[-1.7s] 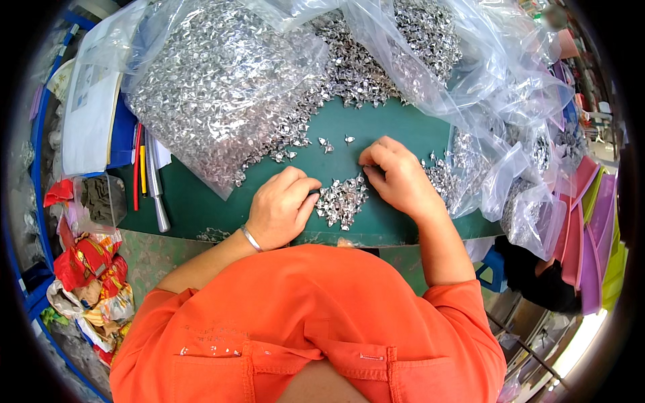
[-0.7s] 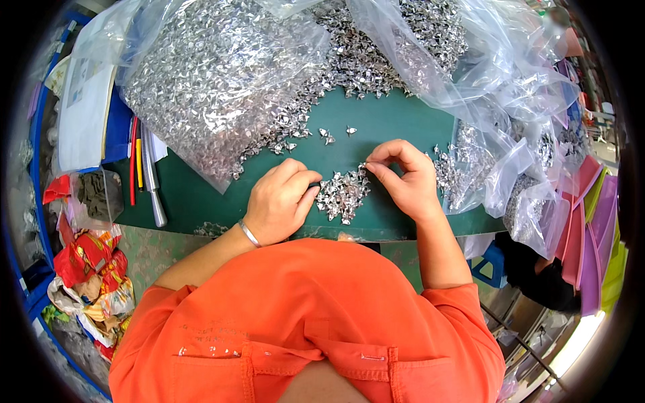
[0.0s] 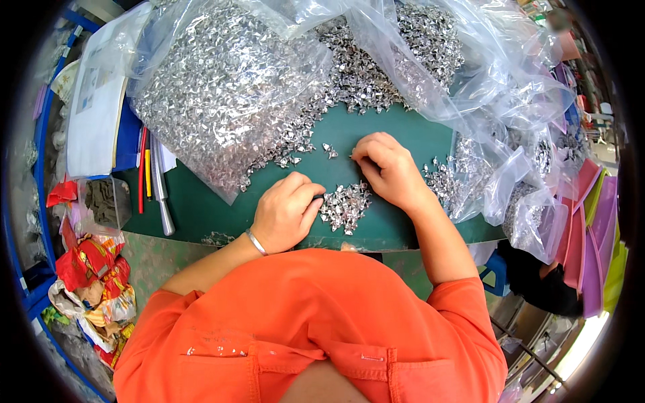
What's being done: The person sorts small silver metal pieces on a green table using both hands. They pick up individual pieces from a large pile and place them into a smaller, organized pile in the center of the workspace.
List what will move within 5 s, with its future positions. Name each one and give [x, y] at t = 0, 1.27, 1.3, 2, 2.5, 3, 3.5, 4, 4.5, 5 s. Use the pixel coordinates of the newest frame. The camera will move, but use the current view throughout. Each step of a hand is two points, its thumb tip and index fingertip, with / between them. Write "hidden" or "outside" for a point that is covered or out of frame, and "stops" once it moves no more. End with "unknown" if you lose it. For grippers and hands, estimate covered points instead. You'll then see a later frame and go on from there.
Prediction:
right hand: [360, 160]/[358, 156] [345, 165]/[343, 161] [348, 169]/[345, 164] [350, 179]/[332, 173] [351, 138]/[344, 132] [383, 137]/[377, 128] [386, 145]/[386, 139] [351, 173]/[351, 168] [365, 146]/[364, 139] [375, 143]/[369, 138]

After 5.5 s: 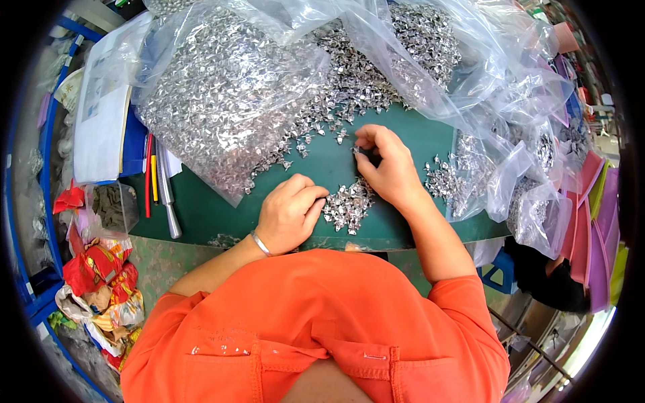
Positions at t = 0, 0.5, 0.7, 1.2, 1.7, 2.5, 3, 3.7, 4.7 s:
small heap of silver metal pieces: [349, 206] [349, 206] [349, 206] [349, 206] [349, 206] [332, 203] [343, 175] [450, 78] hidden
right hand: [359, 156]/[360, 135] [365, 152]/[352, 143] [363, 146]/[353, 134] [357, 161]/[357, 154] [366, 135]/[364, 131] [327, 221]/[324, 178] [329, 173]/[328, 163] [421, 72]/[420, 67] [442, 11]/[448, 25]

